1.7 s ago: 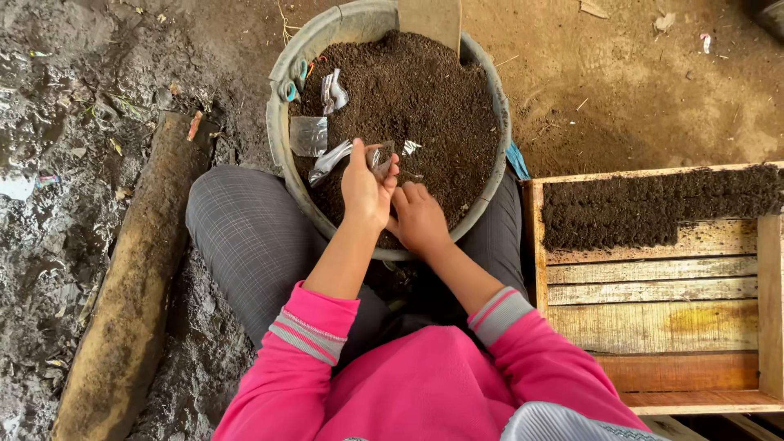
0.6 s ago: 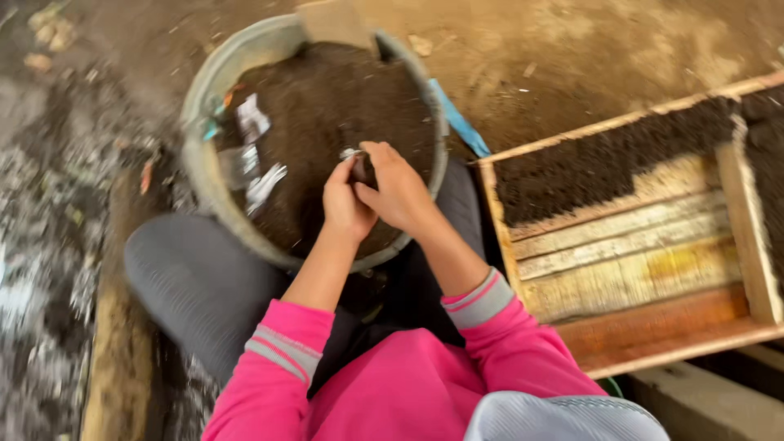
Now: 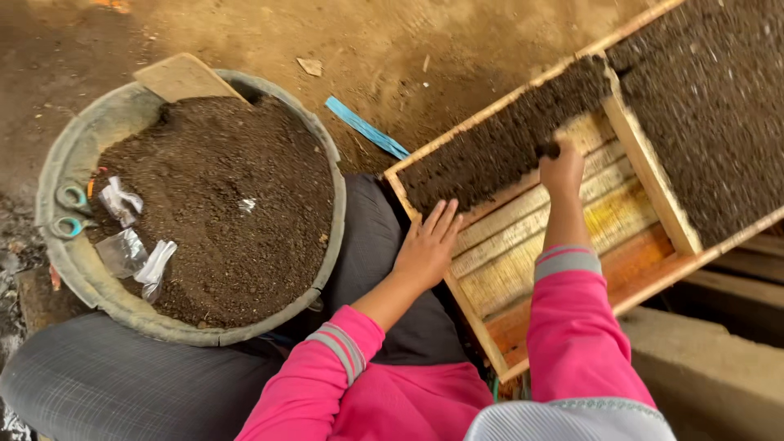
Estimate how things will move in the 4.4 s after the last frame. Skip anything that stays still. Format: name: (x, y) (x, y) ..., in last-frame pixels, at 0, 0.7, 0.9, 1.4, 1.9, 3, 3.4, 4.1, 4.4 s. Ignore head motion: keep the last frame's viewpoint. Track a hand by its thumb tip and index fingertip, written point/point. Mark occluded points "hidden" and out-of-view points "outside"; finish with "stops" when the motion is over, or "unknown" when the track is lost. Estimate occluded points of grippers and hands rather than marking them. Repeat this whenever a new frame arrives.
small clear plastic seedling bag: (246, 205) (246, 205) (242, 204) (231, 203) (236, 201) (235, 250) (225, 221) (255, 246) (382, 184)
left hand: (450, 247)/(461, 214) (221, 237)/(194, 214) (163, 241)/(142, 228) (219, 232)/(205, 213) (209, 226)/(197, 213) (195, 261)/(191, 258) (184, 243)/(188, 233) (242, 258)/(238, 244) (299, 220)/(287, 207)
right hand: (542, 160)/(549, 150) (284, 208)/(270, 191) (225, 247)/(234, 222) (211, 216)/(207, 190) (238, 206)/(242, 190) (258, 222)/(255, 215) (214, 255)/(218, 253) (244, 276)/(229, 238) (369, 201)/(371, 181)

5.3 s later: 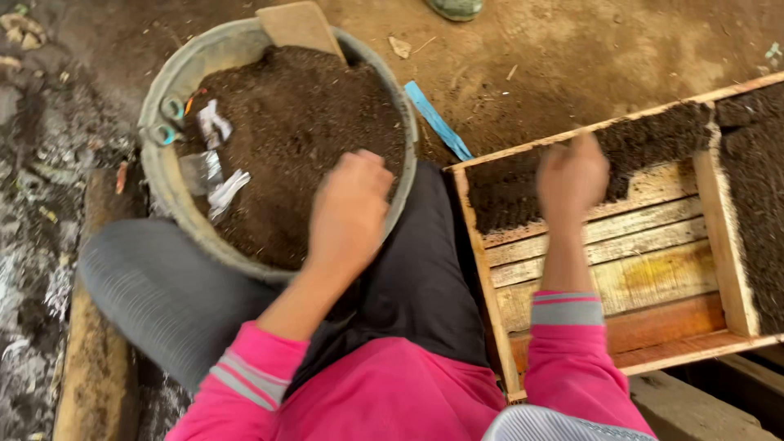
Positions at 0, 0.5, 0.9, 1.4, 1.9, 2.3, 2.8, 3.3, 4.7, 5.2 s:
small clear plastic seedling bag: hidden hidden (228, 175) (263, 184) (275, 159) (312, 190) (317, 190) (269, 189) (658, 186) (634, 179)
bunch of empty clear plastic bags: (227, 194) (243, 175) (207, 170) (215, 180) stops
left hand: (384, 193)/(382, 173) (243, 181)/(235, 183) (223, 177)/(225, 174) (238, 185)/(234, 177) (272, 168)/(276, 164) (301, 200)/(302, 191) (254, 162)/(269, 162) (231, 165)/(271, 184) (514, 244)/(546, 225) (502, 252)/(528, 221)
right hand: (560, 152)/(572, 134) (284, 185)/(298, 183) (289, 179)/(284, 170) (278, 168)/(277, 166) (321, 148)/(309, 162) (309, 158)/(299, 168) (310, 200)/(315, 177) (292, 210)/(297, 205) (643, 193)/(663, 183) (627, 183)/(631, 175)

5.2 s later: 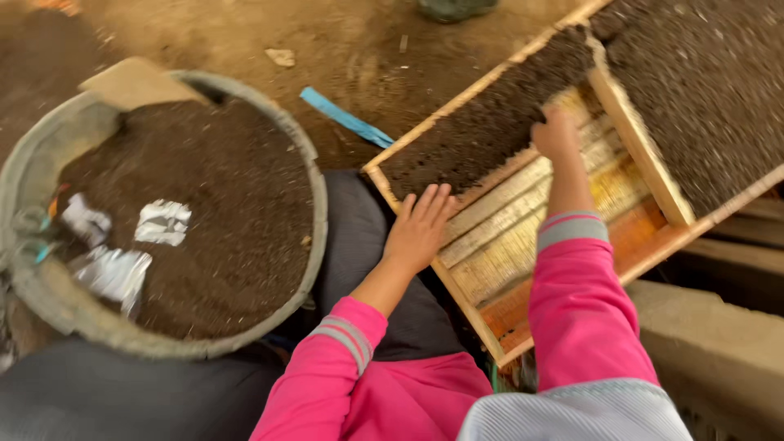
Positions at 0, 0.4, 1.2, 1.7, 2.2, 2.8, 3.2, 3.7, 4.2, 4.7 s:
small clear plastic seedling bag: (163, 223) (163, 223) (206, 229) (209, 253) (205, 227) (226, 248) (197, 253) (202, 250) (224, 233) (552, 120)
left hand: (441, 236)/(452, 199) (238, 245)/(223, 224) (161, 261)/(124, 237) (126, 291)/(111, 274) (152, 259)/(156, 251) (200, 275)/(205, 261) (134, 275)/(169, 268) (128, 263)/(179, 261) (190, 234)/(205, 240) (444, 233)/(447, 191)
right hand: (537, 125)/(540, 114) (326, 163)/(312, 148) (181, 258)/(180, 247) (187, 270)/(178, 271) (178, 228)/(203, 225) (215, 284)/(171, 246) (142, 294)/(153, 252) (187, 236)/(197, 254) (192, 276)/(188, 227) (543, 133)/(557, 123)

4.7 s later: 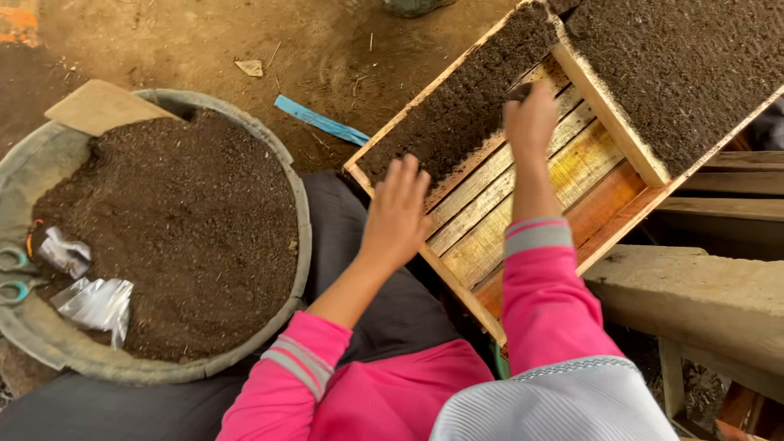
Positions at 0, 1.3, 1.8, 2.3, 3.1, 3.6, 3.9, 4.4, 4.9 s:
small clear plastic seedling bag: hidden hidden (44, 303) (128, 293) (205, 255) (175, 267) (130, 298) (201, 282) (213, 251)
left hand: (427, 214)/(425, 172) (82, 303)/(81, 299) (55, 310)/(52, 315) (103, 312)/(81, 313) (206, 273)/(194, 259) (102, 297)/(138, 281) (91, 305)/(134, 290) (158, 276)/(212, 281) (202, 244)/(213, 253)
right hand: (511, 107)/(523, 95) (183, 268)/(195, 263) (168, 287)/(175, 284) (140, 274)/(144, 274) (165, 229)/(166, 250) (162, 285)/(165, 255) (179, 327)/(189, 300) (170, 234)/(167, 256) (207, 277)/(193, 230)

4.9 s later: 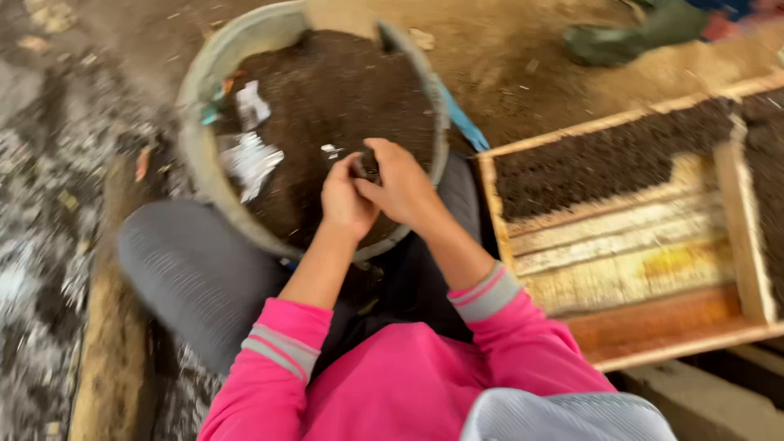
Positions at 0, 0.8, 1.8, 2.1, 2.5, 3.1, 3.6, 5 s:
small clear plastic seedling bag: (365, 167) (677, 165) hidden hidden hidden hidden hidden hidden
small clear plastic seedling bag: (332, 152) (332, 152) (343, 161) (334, 160) (324, 166) (355, 168) (358, 177) (338, 169)
left hand: (353, 158)/(359, 169) (522, 228)/(558, 208) (318, 174)/(322, 167) (324, 164)/(324, 174) (294, 170)/(290, 168) (333, 170)/(338, 161) (339, 182)/(335, 165) (321, 158)/(326, 172)
right hand: (359, 183)/(366, 141) (675, 169)/(673, 162) (342, 164)/(341, 169) (319, 178)/(323, 171) (399, 133)/(403, 126) (381, 125)/(364, 134) (331, 195)/(330, 169) (327, 184)/(328, 144)

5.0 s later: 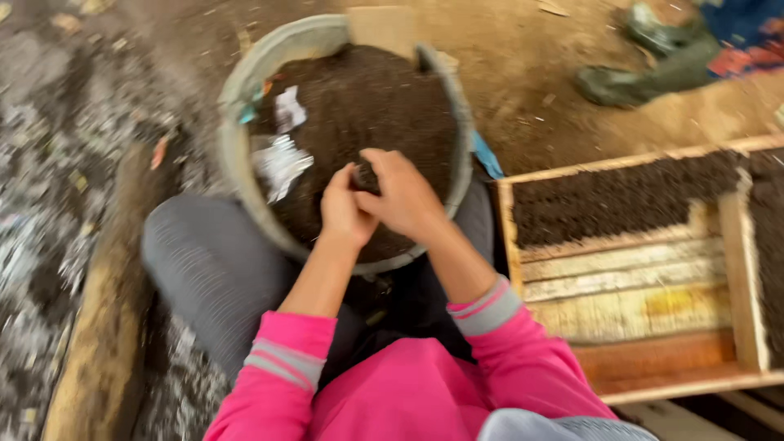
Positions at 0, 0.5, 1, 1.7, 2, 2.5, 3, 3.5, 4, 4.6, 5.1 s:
small clear plastic seedling bag: (364, 178) (685, 201) (697, 213) hidden hidden hidden hidden hidden hidden hidden hidden
small clear plastic seedling bag: hidden hidden hidden hidden (303, 162) (289, 125) (328, 165) (278, 150) (377, 171) (374, 186) (384, 175)
small clear plastic seedling bag: hidden hidden hidden hidden hidden hidden hidden hidden hidden (351, 163) (342, 136)
left hand: (353, 165)/(356, 179) (544, 233)/(543, 211) (538, 275)/(570, 243) (283, 148)/(285, 163) (299, 161)/(296, 169) (289, 140)/(285, 137) (312, 165)/(313, 166) (264, 154)/(258, 157) (366, 180)/(367, 166) (336, 168)/(339, 158) (361, 153)/(381, 169)
right hand: (361, 191)/(365, 152) (667, 202)/(682, 201) (686, 216)/(687, 206) (344, 254)/(334, 247) (349, 193)/(348, 184) (353, 145)/(341, 131) (339, 237)/(349, 223) (307, 232)/(306, 224) (404, 132)/(393, 144) (365, 201)/(368, 178) (396, 157)/(400, 162)

